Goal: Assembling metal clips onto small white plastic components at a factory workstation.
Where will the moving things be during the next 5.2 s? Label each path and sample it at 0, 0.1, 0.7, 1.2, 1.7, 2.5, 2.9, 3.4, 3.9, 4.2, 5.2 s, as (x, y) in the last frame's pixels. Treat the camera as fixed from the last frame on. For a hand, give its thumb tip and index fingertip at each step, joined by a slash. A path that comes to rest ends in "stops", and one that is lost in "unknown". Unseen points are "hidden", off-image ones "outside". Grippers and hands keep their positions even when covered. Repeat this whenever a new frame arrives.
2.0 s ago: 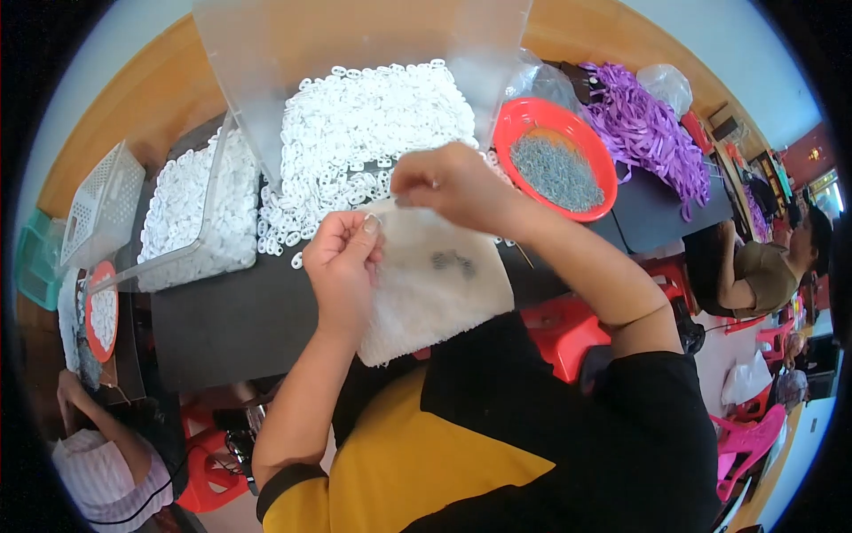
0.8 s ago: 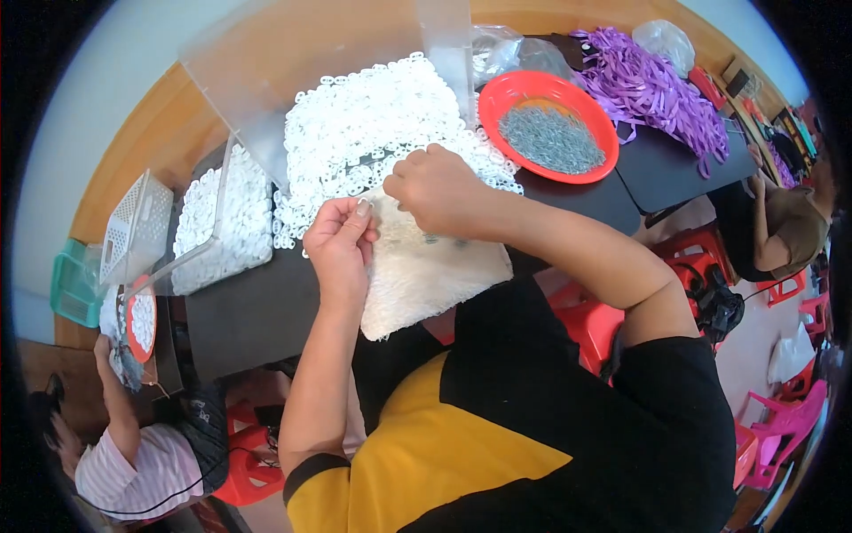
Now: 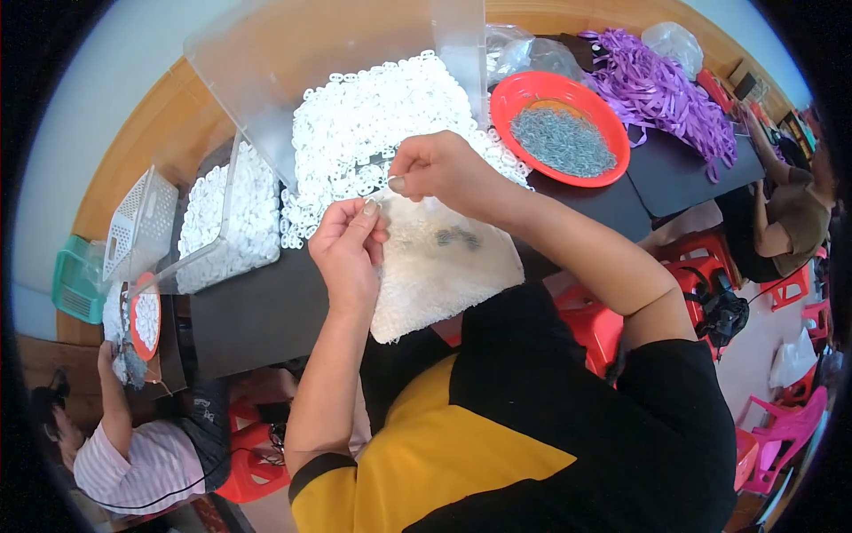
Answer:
small white plastic clip half: (370, 201) (367, 202) (370, 200) (369, 201) (373, 201) (390, 219) (391, 225) (387, 234) (392, 233) (387, 235) (362, 241)
small white plastic clip half: (394, 179) (383, 186) (382, 189) (383, 187) (382, 196) (391, 217) (391, 224) (387, 233) (393, 232) (387, 234) (362, 239)
left hand: (370, 205)/(373, 210) (365, 204)/(369, 207) (365, 205)/(370, 206) (363, 204)/(369, 208) (367, 203)/(372, 208) (403, 224)/(383, 195) (403, 229)/(383, 205) (404, 241)/(381, 221) (408, 239)/(381, 220) (406, 238)/(381, 222) (371, 245)/(348, 230)
right hand: (401, 196)/(403, 188) (389, 192)/(389, 189) (388, 191)/(385, 191) (389, 188)/(387, 188) (387, 190)/(383, 194) (401, 203)/(399, 211) (398, 214)/(404, 225) (393, 229)/(404, 238) (396, 225)/(405, 234) (393, 230)/(404, 239) (393, 205)/(396, 217)

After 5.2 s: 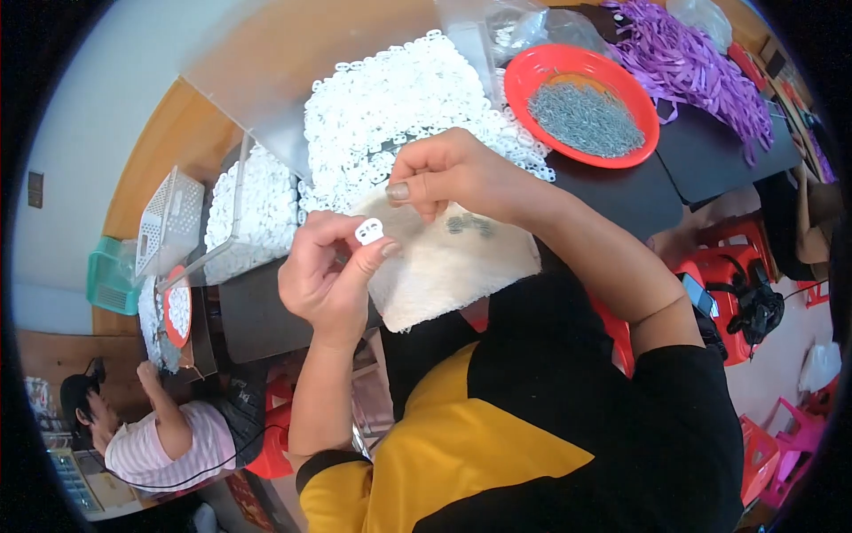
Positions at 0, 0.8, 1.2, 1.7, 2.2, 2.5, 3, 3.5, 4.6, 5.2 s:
small white plastic clip half: (369, 232) (224, 213) hidden hidden hidden hidden hidden hidden hidden hidden
small white plastic clip half: (369, 231) (224, 213) hidden hidden hidden hidden hidden hidden hidden hidden
left hand: (379, 235)/(353, 222) (239, 215)/(206, 209) (325, 219)/(320, 204) (406, 230)/(398, 227) (398, 221)/(396, 222) (392, 213)/(397, 217) (395, 178)/(396, 181) (415, 163)/(411, 149) (440, 150)/(437, 145) (421, 179)/(418, 177)
right hand: (399, 195)/(405, 205) (407, 179)/(413, 190) (411, 156)/(418, 167) (414, 185)/(418, 181) (418, 197)/(415, 191) (412, 215)/(401, 208) (435, 202)/(436, 197) (440, 222)/(440, 212) (440, 225)/(436, 216) (434, 161)/(435, 162)

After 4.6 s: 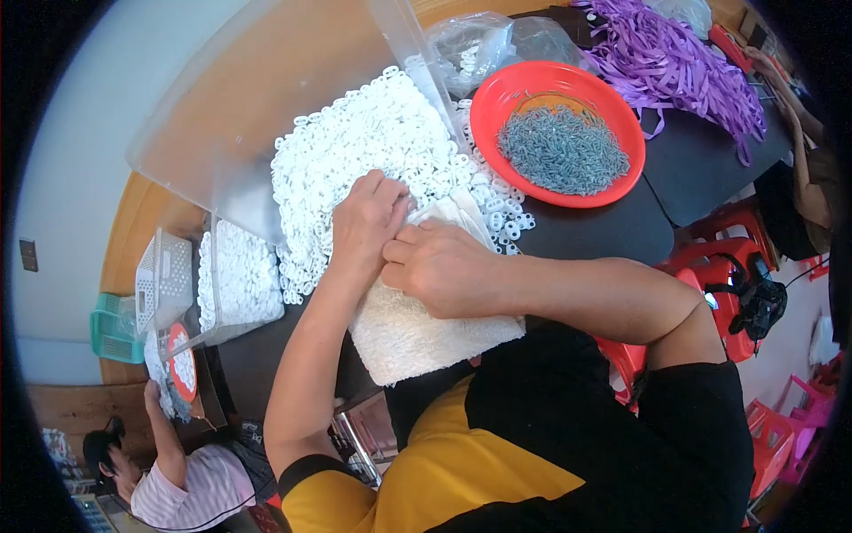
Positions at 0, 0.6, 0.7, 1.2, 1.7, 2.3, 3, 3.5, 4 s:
small white plastic clip half: hidden (391, 246) (392, 251) (377, 253) (370, 264) (378, 268) stops
small metal spring clip: hidden hidden hidden (379, 251) (377, 259) (382, 264) stops
left hand: (405, 204)/(400, 199) (383, 251)/(380, 249) (386, 256)/(382, 254) (373, 261)/(377, 253) (362, 265)/(368, 266) (369, 270)/(374, 272) (373, 272)/(376, 279) (373, 272)/(375, 277) (376, 270)/(379, 272)
right hand: (411, 289)/(406, 280) (394, 230)/(395, 230) (392, 236)/(393, 234) (380, 248)/(382, 240) (394, 254)/(390, 250) (392, 262)/(391, 255) (394, 261)/(395, 255) (391, 266)/(391, 260) (404, 263)/(396, 255)

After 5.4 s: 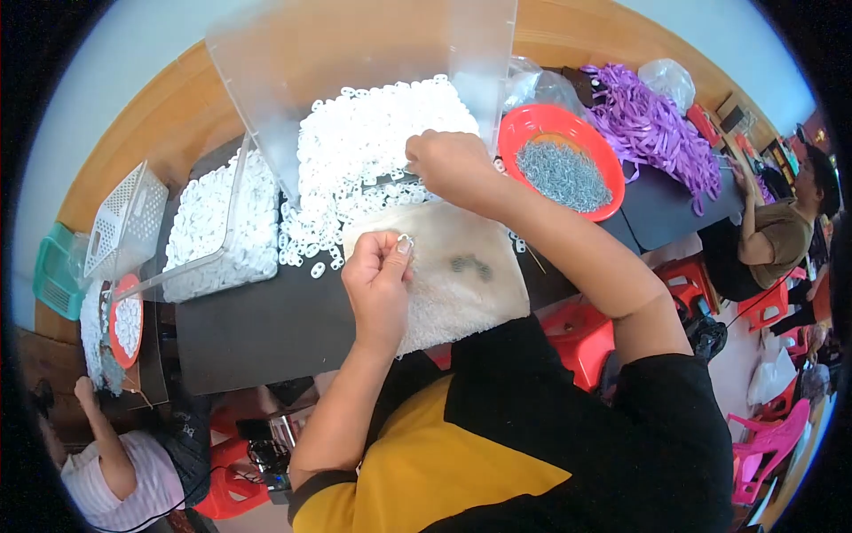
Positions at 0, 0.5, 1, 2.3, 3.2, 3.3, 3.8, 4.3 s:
small white plastic clip half: (405, 241) (400, 238) (388, 234) (394, 235) (389, 234) (387, 232) (391, 232) (395, 232)
small white plastic clip half: hidden hidden (427, 226) hidden (408, 215) (407, 213) (402, 219) (401, 228)
small metal spring clip: (406, 240) (398, 237) (389, 233) (395, 234) (391, 233) (388, 231) hidden hidden
left hand: (401, 242)/(403, 249) (400, 239)/(401, 244) (386, 234)/(390, 238) (390, 236)/(392, 240) (382, 237)/(385, 239) (380, 237)/(381, 238) unknown
right hand: (419, 169)/(421, 165) (426, 159)/(423, 155) (462, 209)/(453, 205) (443, 227)/(443, 221) (411, 223)/(409, 218) (407, 221)/(403, 217) stops

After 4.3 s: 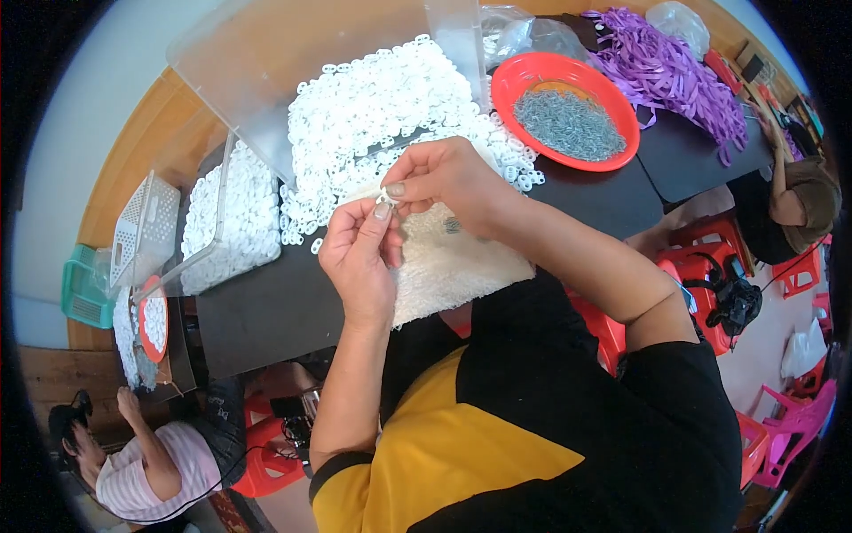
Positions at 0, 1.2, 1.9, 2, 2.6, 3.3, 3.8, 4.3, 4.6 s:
small white plastic clip half: (383, 201) (397, 221) (392, 221) (391, 222) (398, 239) (394, 204) (409, 204) (581, 200) (583, 200)
small white plastic clip half: (387, 196) (398, 218) (393, 218) (392, 220) (398, 237) (394, 202) (409, 204) (581, 200) (584, 201)
left hand: (377, 205)/(382, 206) (411, 228)/(384, 201) (411, 223)/(385, 206) (409, 224)/(383, 209) (419, 242)/(391, 231) (394, 217)/(386, 213) (398, 218)/(397, 218) (413, 226)/(409, 225) (421, 230)/(413, 230)
right hand: (394, 192)/(389, 189) (400, 205)/(403, 212) (395, 206)/(403, 219) (396, 210)/(403, 222) (407, 231)/(413, 242) (407, 202)/(411, 213) (428, 208)/(430, 200) (592, 209)/(597, 200) (597, 213)/(597, 201)

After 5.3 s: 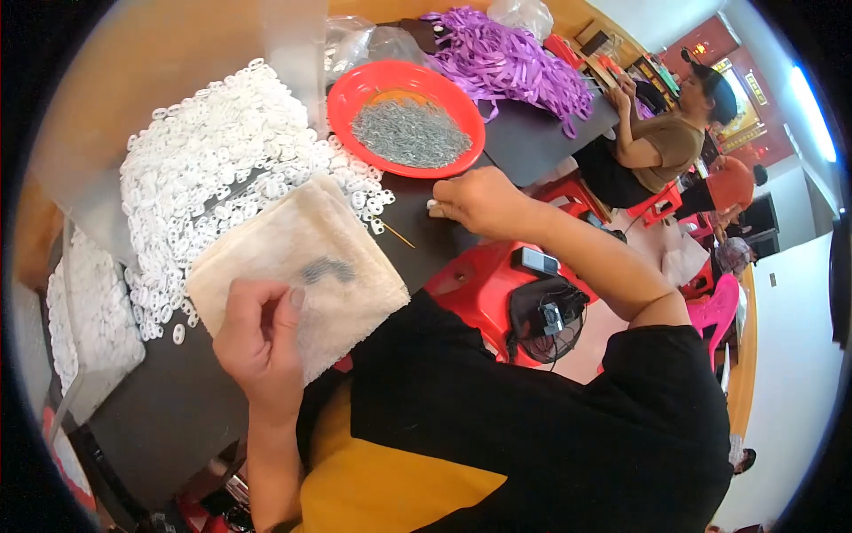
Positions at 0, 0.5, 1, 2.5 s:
small white plastic clip half: (433, 205) (323, 286) (312, 292) hidden
small white plastic clip half: (433, 205) (323, 286) (312, 292) hidden
left hand: (291, 293)/(283, 295) (331, 304)/(319, 280) (321, 300)/(303, 288) (326, 243)/(333, 231)
right hand: (438, 215)/(445, 207) (333, 293)/(352, 295) (326, 289)/(343, 301) (432, 39)/(432, 39)

